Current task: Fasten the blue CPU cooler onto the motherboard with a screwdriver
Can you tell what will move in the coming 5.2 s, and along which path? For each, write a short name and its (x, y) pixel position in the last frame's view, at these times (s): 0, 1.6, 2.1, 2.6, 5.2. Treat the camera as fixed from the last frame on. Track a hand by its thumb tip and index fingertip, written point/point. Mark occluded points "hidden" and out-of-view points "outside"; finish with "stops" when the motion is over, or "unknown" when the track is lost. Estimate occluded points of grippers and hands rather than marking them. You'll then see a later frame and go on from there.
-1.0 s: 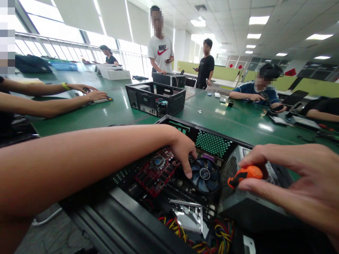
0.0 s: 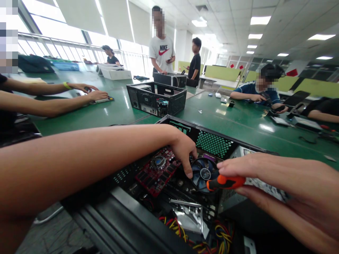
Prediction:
orange and black screwdriver: (222, 183) hidden hidden (247, 168) hidden

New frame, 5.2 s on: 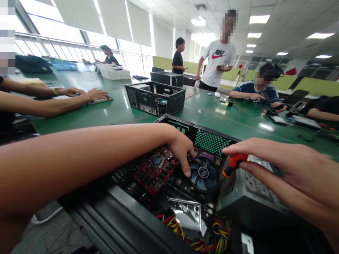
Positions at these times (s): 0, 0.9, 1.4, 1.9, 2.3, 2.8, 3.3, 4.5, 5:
orange and black screwdriver: hidden (219, 180) (218, 174) (225, 181) (232, 170) (242, 156) (235, 158) hidden (247, 158)

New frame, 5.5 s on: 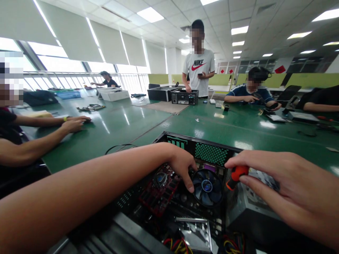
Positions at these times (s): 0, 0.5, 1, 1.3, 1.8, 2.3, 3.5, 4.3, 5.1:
orange and black screwdriver: (236, 176) (239, 175) (240, 175) (239, 175) (243, 179) (242, 186) (221, 203) (220, 191) (241, 176)
right hand: (235, 181)/(221, 171) (241, 172)/(222, 174) (241, 176)/(223, 176) (237, 189)/(224, 172) (249, 177)/(225, 174) (257, 212)/(240, 188) (230, 219)/(226, 211) (249, 210)/(240, 195) (250, 183)/(227, 175)

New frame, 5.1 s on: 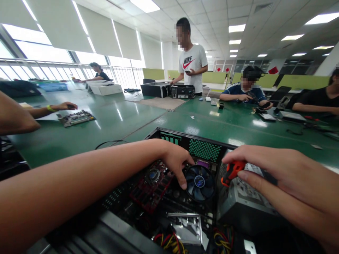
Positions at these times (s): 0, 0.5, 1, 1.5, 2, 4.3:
left hand: (182, 197)/(189, 179) (181, 197)/(189, 178) (181, 197)/(196, 175) (182, 198)/(207, 176) (179, 195)/(208, 177) (179, 186)/(184, 177)
right hand: (240, 179)/(218, 171) (233, 192)/(222, 177) (230, 185)/(215, 171) (233, 173)/(211, 164) (243, 199)/(225, 179) unknown

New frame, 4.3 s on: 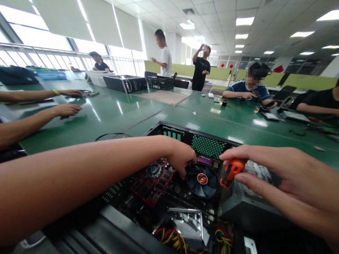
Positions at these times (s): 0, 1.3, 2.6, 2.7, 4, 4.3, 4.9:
orange and black screwdriver: hidden (218, 182) (240, 173) (239, 175) (224, 183) stops
left hand: (182, 182)/(187, 173) (186, 188)/(191, 176) (185, 185)/(192, 174) (185, 185)/(191, 175) (186, 173)/(189, 177) (184, 175)/(187, 177) (181, 173)/(183, 171)

